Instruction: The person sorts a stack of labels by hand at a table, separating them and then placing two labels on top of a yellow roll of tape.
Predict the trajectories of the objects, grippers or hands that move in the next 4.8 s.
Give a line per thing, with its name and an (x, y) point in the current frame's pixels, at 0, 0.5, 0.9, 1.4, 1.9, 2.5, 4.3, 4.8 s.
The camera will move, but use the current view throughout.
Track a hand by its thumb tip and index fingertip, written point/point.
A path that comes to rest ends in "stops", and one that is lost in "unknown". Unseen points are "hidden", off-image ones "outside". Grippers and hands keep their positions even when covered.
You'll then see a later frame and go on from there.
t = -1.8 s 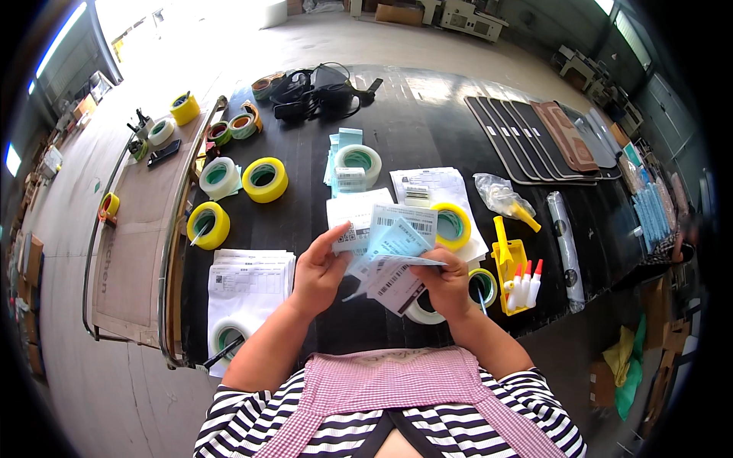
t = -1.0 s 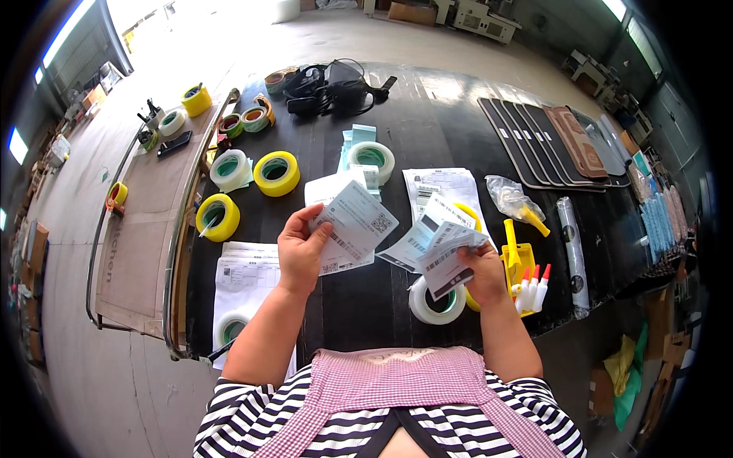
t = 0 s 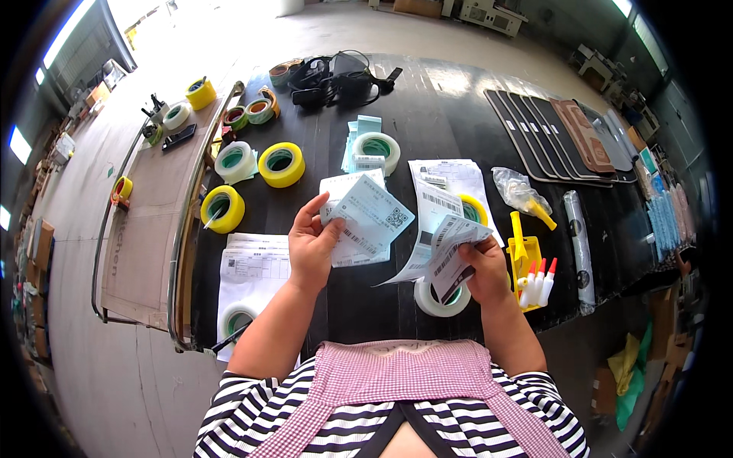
stack of white shipping labels: (363, 219) (378, 243) (365, 241) (352, 238) (351, 244) (328, 260) (297, 190) (297, 190)
white label with black header band: (450, 269) (417, 270) (418, 254) (424, 249) (442, 243) (421, 235) (339, 134) (381, 188)
white label with QR code: (460, 231) (414, 232) (417, 220) (410, 219) hidden hidden (347, 155) (367, 219)
left hand: (340, 224)/(328, 196) (363, 241)/(371, 239) (350, 231)/(352, 237) (333, 229)/(336, 234) (333, 233)/(333, 242) (309, 238)/(301, 243) (294, 184)/(289, 172) (343, 201)/(347, 194)
right hand: (463, 248)/(462, 227) (428, 248)/(421, 234) (439, 238)/(429, 230) (445, 238)/(432, 235) (460, 233)/(449, 232) (441, 235)/(424, 235) (349, 136)/(348, 128) (390, 198)/(413, 161)

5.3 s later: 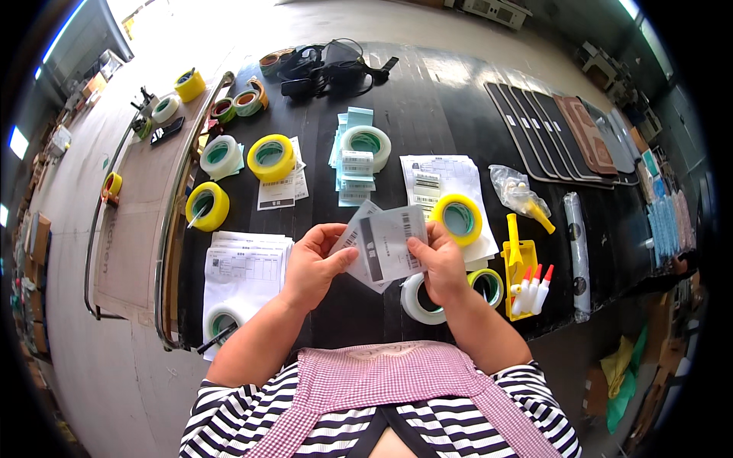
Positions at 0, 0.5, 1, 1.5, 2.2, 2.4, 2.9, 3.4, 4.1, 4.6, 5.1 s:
white label with black header band: (395, 243) (457, 253) (431, 258) (413, 249) (414, 246) (412, 249) (412, 257) (412, 258) (418, 258) stops
white label with QR code: (357, 245) (383, 264) (341, 244) (351, 248) (359, 252) stops
left hand: (353, 252)/(350, 233) (355, 258)/(359, 238) (359, 271)/(364, 256) (376, 277)/(381, 265) (382, 282)/(365, 256) (382, 280)/(365, 258) (379, 283)/(366, 262) (376, 280)/(364, 263) (381, 284)/(359, 256) (386, 284)/(355, 246) (385, 282)/(355, 244)
right hand: (415, 238)/(413, 229) (464, 269)/(454, 256) (437, 273)/(422, 258) (409, 267)/(406, 254) (410, 266)/(411, 249) (410, 270)/(413, 250) (437, 275)/(437, 270) (435, 280)/(435, 270) (429, 282)/(426, 258) (433, 280)/(429, 258) (442, 279)/(429, 252)

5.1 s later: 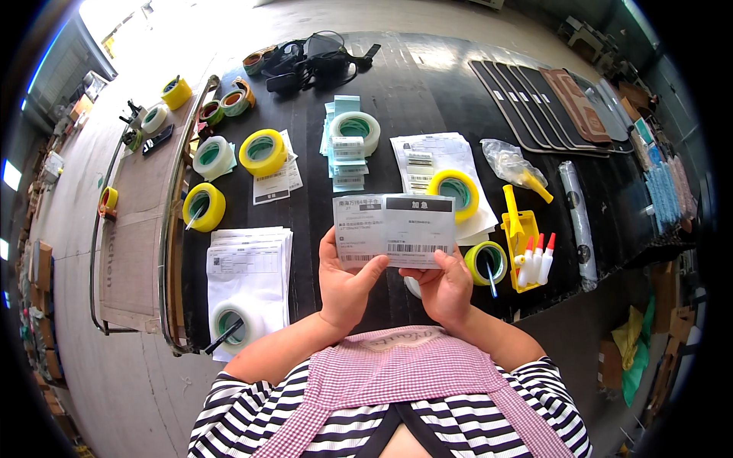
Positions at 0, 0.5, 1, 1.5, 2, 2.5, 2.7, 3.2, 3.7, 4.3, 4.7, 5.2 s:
white label with black header band: (418, 231) (418, 233) (415, 234) (415, 234) (415, 235) (417, 234) (416, 234) (417, 233) (432, 227) (438, 228) (446, 235) (474, 273)
white label with QR code: (360, 231) (360, 233) (357, 233) (357, 233) (358, 236) (359, 233) (359, 233) (354, 230) (359, 229) (364, 230) (372, 237) (403, 262)
left hand: (384, 259)/(351, 225) (384, 259)/(352, 226) (381, 260)/(350, 228) (382, 261)/(350, 228) (381, 262)/(351, 229) (382, 260)/(350, 227) (382, 260)/(350, 227) (377, 258)/(342, 227) (376, 259)/(341, 227) (372, 260)/(344, 227) (375, 270)/(347, 229) (403, 296)/(380, 245)
right hand: (442, 251)/(426, 226) (441, 253)/(424, 228) (440, 255)/(423, 228) (439, 255)/(424, 228) (438, 256)/(426, 229) (439, 255)/(432, 229) (438, 256)/(433, 230) (434, 259)/(433, 235) (450, 255)/(450, 226) (459, 252)/(452, 220) (468, 259)/(460, 226) (491, 300)/(489, 268)

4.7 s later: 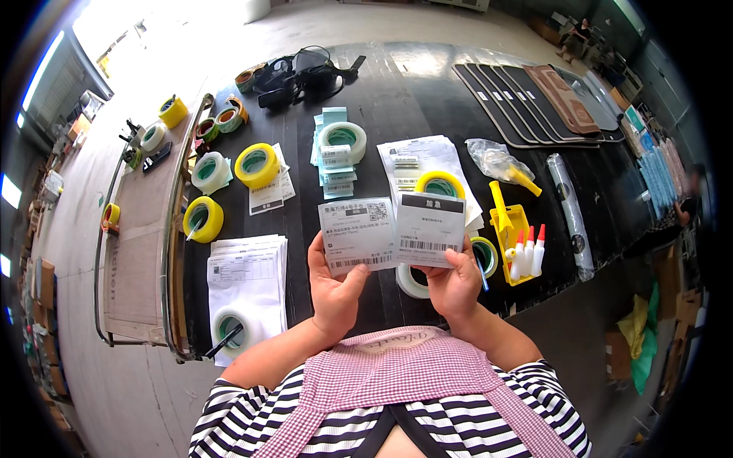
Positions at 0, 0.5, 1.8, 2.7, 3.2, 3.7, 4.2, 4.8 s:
white label with black header band: (429, 230) (459, 264) (539, 236) (529, 228) (525, 227) (515, 222) (513, 221) (482, 219)
white label with QR code: (359, 236) (388, 257) (498, 231) (494, 227) (487, 226) (478, 223) (475, 215) (454, 217)
left hand: (363, 267)/(335, 229) (390, 290)/(365, 241) (506, 261)/(486, 221) (513, 254)/(487, 219) (507, 252)/(482, 218) (497, 248)/(473, 215) (493, 242)/(464, 210) (461, 236)/(442, 211)
right hand: (452, 252)/(443, 221) (478, 290)/(474, 258) (552, 254)/(547, 234) (548, 241)/(536, 227) (554, 226)/(539, 224) (528, 229)/(523, 217) (525, 230)/(522, 211) (498, 222)/(494, 206)

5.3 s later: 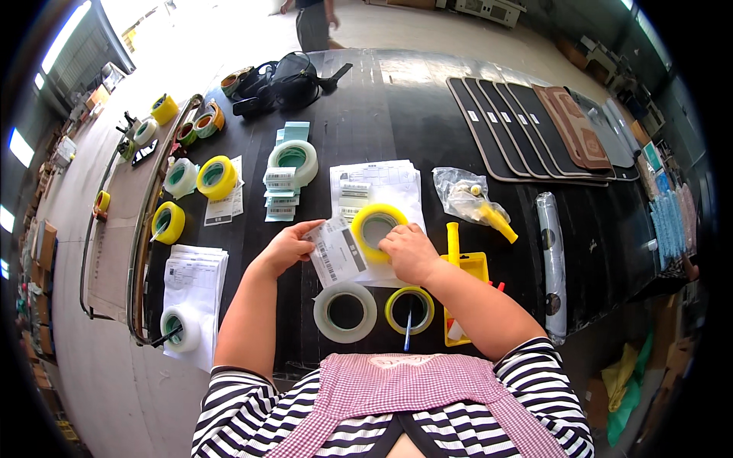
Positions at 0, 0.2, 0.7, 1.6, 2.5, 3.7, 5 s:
white label with QR code: (320, 243) (325, 247) (341, 240) hidden hidden hidden hidden
left hand: (314, 247)/(324, 224) (322, 243)/(331, 226) (337, 233)/(330, 220) (426, 311)/(438, 292) (552, 308)/(551, 274) (631, 335)/(630, 329) (668, 305)/(667, 302)
right hand: (394, 256)/(383, 243) (405, 245)/(393, 232) (387, 258)/(382, 250) (510, 365)/(512, 358) (577, 435)/(577, 431) (626, 386)/(624, 387) (677, 316)/(676, 314)

